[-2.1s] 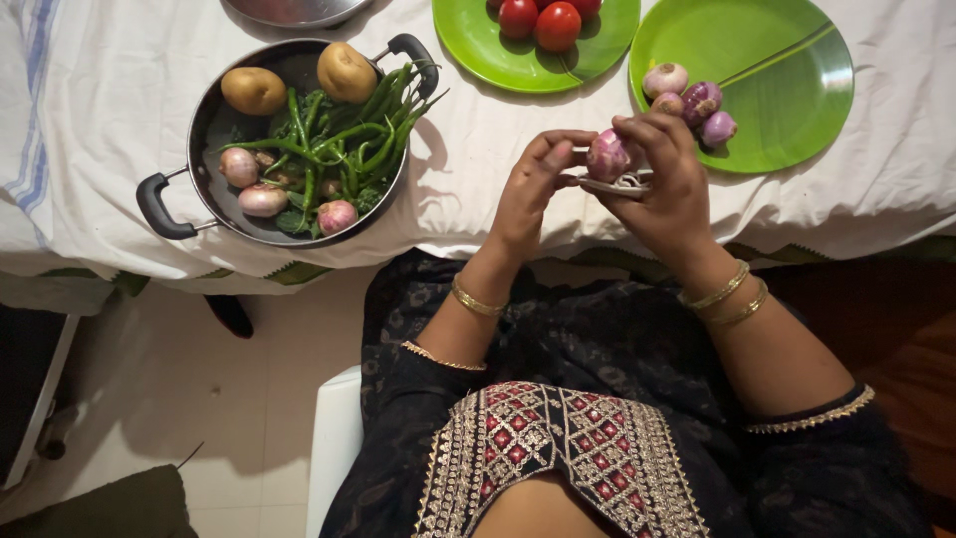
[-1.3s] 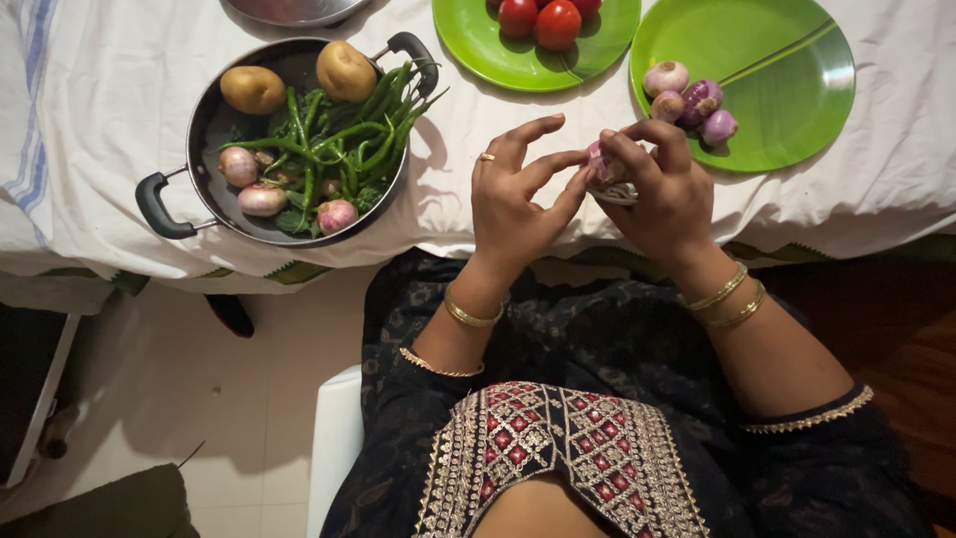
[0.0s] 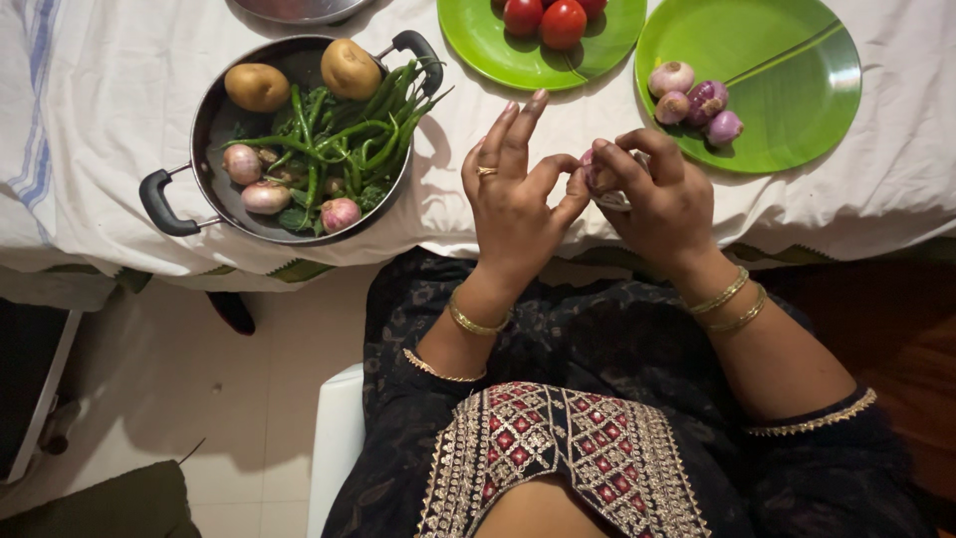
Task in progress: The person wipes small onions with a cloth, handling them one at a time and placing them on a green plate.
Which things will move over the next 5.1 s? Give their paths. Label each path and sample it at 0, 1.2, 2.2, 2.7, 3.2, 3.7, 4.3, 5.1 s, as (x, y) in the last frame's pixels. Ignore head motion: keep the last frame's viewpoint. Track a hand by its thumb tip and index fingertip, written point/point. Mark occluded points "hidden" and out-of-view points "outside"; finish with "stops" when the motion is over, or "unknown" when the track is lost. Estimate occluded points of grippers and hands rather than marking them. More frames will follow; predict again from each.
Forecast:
small white cloth: (612, 199) (610, 200) (617, 197) (621, 201) (623, 196) (663, 157) (633, 167) (599, 189)
left hand: (582, 174)/(571, 168) (566, 148)/(550, 149) (584, 167)/(565, 146) (619, 192)/(590, 161) (616, 193)/(588, 166) (615, 183)/(573, 153) (612, 196)/(589, 158) (609, 194)/(585, 148)
right hand: (591, 183)/(597, 144) (581, 192)/(601, 144) (585, 188)/(607, 142) (596, 188)/(602, 146) (596, 192)/(616, 132) (662, 147)/(684, 136) (627, 165)/(629, 144) (594, 213)/(596, 186)

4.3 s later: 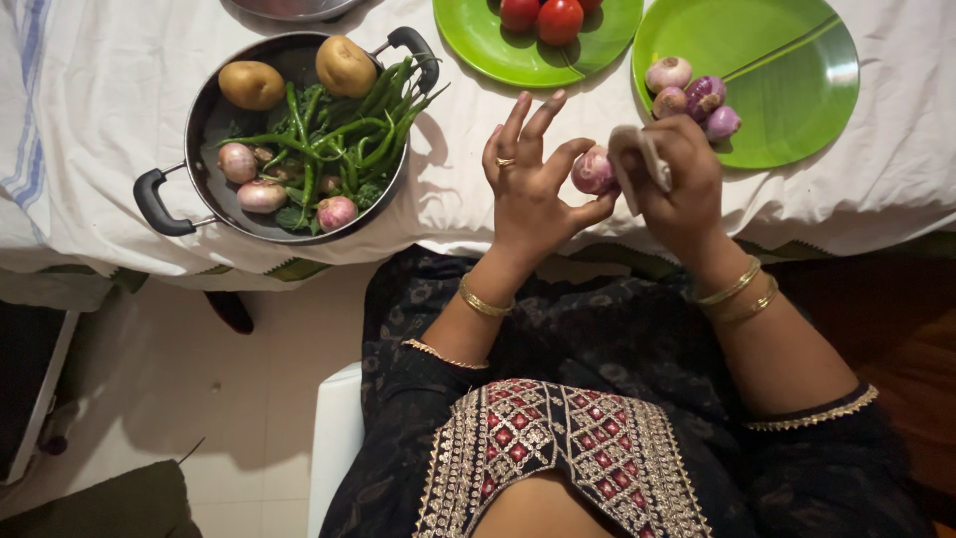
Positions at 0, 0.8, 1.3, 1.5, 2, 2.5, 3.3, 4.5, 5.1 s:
small red onion: (596, 170) (594, 165) (589, 175) (584, 174) (587, 176) (609, 181) (622, 167) (606, 167) (619, 170)
small white cloth: (633, 161) (599, 184) (633, 165) (621, 177) (617, 177) (645, 168) (650, 183) (629, 179) (659, 163)
left hand: (612, 191)/(589, 153) (609, 189)/(585, 142) (612, 189)/(575, 153) (602, 190)/(570, 152) (597, 193)/(572, 153) (617, 209)/(614, 155) (611, 180)/(616, 134) (533, 143)/(608, 123) (526, 142)/(621, 129)
right hand: (628, 160)/(630, 138) (594, 208)/(596, 180) (620, 158)/(631, 151) (607, 180)/(616, 160) (584, 194)/(603, 154) (623, 177)/(598, 161) (658, 150)/(601, 170) (587, 194)/(598, 140) (665, 125)/(648, 137)

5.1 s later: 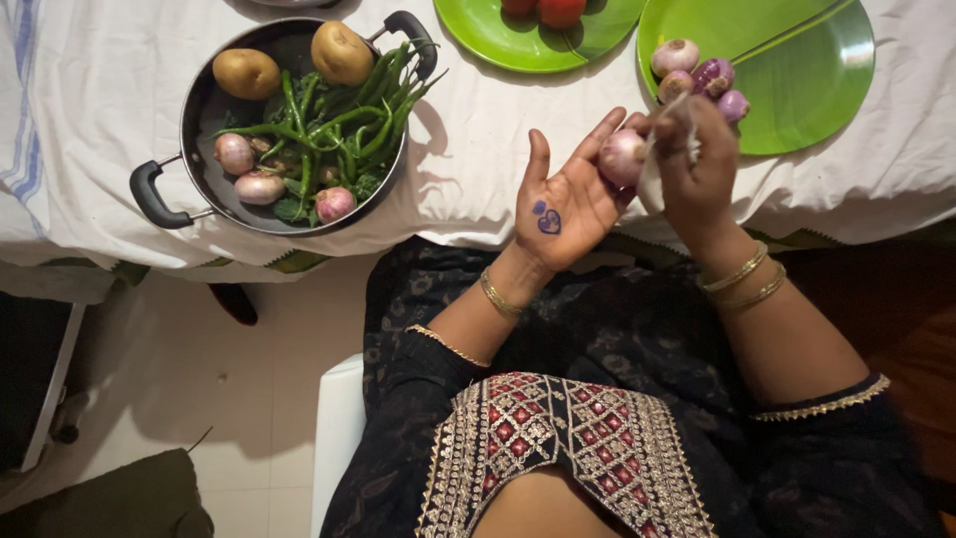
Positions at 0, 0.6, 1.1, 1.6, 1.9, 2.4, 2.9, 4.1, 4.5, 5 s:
small red onion: (623, 157) (613, 160) (607, 163) (591, 185) (590, 202) (596, 187) hidden (659, 154) (644, 163) (647, 195)
small white cloth: (663, 149) (654, 153) (623, 182) (617, 190) (613, 198) (623, 195) (613, 212) (692, 160) stops
left hand: (527, 129)/(625, 114) (541, 135)/(620, 106) (548, 129)/(628, 124) (557, 135)/(627, 117) (543, 125)/(619, 111) (568, 137)/(642, 120) (547, 135)/(605, 115) (577, 134)/(665, 135) (574, 137)/(644, 119) (623, 159)/(667, 154)
right hand: (670, 109)/(653, 123) (644, 135)/(631, 126) (601, 210)/(594, 153) (607, 160)/(603, 155) (600, 173)/(604, 162) (620, 157)/(602, 156) (591, 207)/(599, 174) (723, 103)/(713, 123) (706, 113)/(707, 118) (720, 116)/(720, 97)

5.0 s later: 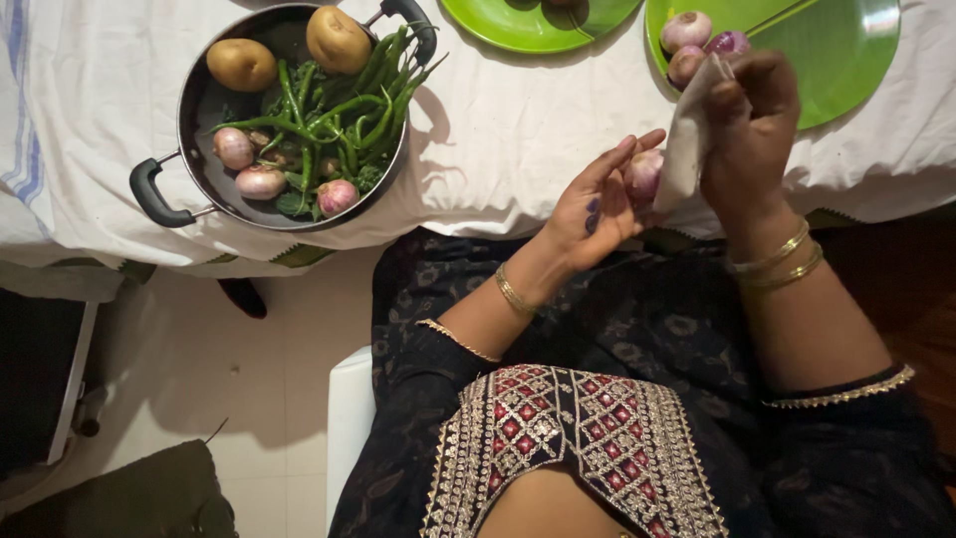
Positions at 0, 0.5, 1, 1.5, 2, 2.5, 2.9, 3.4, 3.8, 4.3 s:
small red onion: (645, 176) hidden hidden hidden hidden hidden (631, 169) (642, 150) (657, 148) (651, 153)
small white cloth: (687, 134) (659, 131) (612, 149) (626, 136) (616, 130) (642, 162) (645, 145) (679, 118) (703, 103) (698, 110)
left hand: (619, 140)/(666, 133) (607, 144)/(628, 123) (570, 125)/(604, 102) (585, 126)/(624, 111) (564, 109)/(623, 114) (555, 110)/(660, 103) (571, 119)/(656, 133) (628, 170)/(657, 135) (634, 167)/(659, 136) (640, 182)/(662, 141)
right hand: (719, 91)/(720, 70) (709, 70)/(695, 70) (605, 185)/(604, 99) (654, 107)/(660, 92) (599, 169)/(606, 93) (607, 174)/(640, 145) (617, 165)/(625, 127) (661, 123)/(656, 121) (680, 103)/(677, 113) (678, 106)/(690, 108)

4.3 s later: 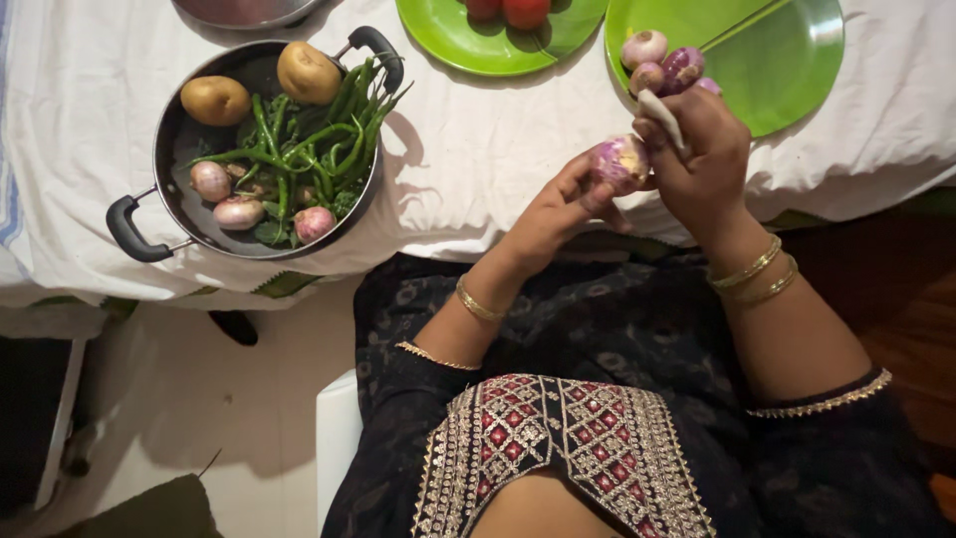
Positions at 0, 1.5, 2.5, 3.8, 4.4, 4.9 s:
small red onion: (620, 163) (572, 161) (581, 174) (586, 166) (572, 160) (584, 155)
small white cloth: (660, 120) (621, 163) (629, 155) (616, 157) (609, 158) (620, 151)
left hand: (612, 191)/(631, 150) (587, 174)/(584, 134) (588, 201)/(575, 130) (560, 190)/(583, 133) (558, 180)/(571, 130) (561, 181)/(579, 125)
right hand: (640, 117)/(653, 118) (602, 167)/(608, 152) (608, 169)/(609, 149) (614, 133)/(599, 150) (588, 170)/(578, 150) (587, 184)/(579, 143)

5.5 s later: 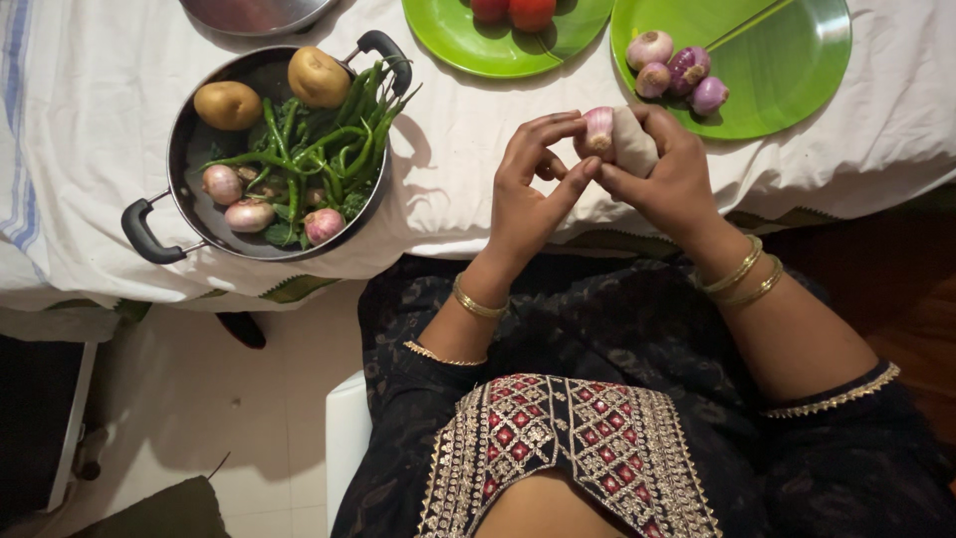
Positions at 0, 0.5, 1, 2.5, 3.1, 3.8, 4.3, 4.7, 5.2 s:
small red onion: (600, 133) (601, 136) (600, 137) (608, 154) (610, 153) (620, 161) (621, 157) (615, 152) (603, 160)
small white cloth: (632, 140) (629, 143) (628, 146) (643, 163) (646, 162) (651, 153) (653, 152) (644, 146) (630, 151)
left hand: (595, 164)/(582, 124) (587, 159)/(580, 127) (588, 157)/(578, 129) (610, 184)/(596, 137) (608, 183)/(588, 130) (610, 195)/(613, 148) (607, 191)/(613, 142) (602, 185)/(598, 129) (605, 193)/(606, 124)
right hand: (590, 169)/(608, 126) (585, 171)/(608, 124) (583, 172)/(607, 123) (649, 134)/(606, 140) (631, 150)/(604, 139) (661, 111)/(609, 139) (664, 107)/(614, 132) (630, 120)/(608, 139) (635, 144)/(592, 153)

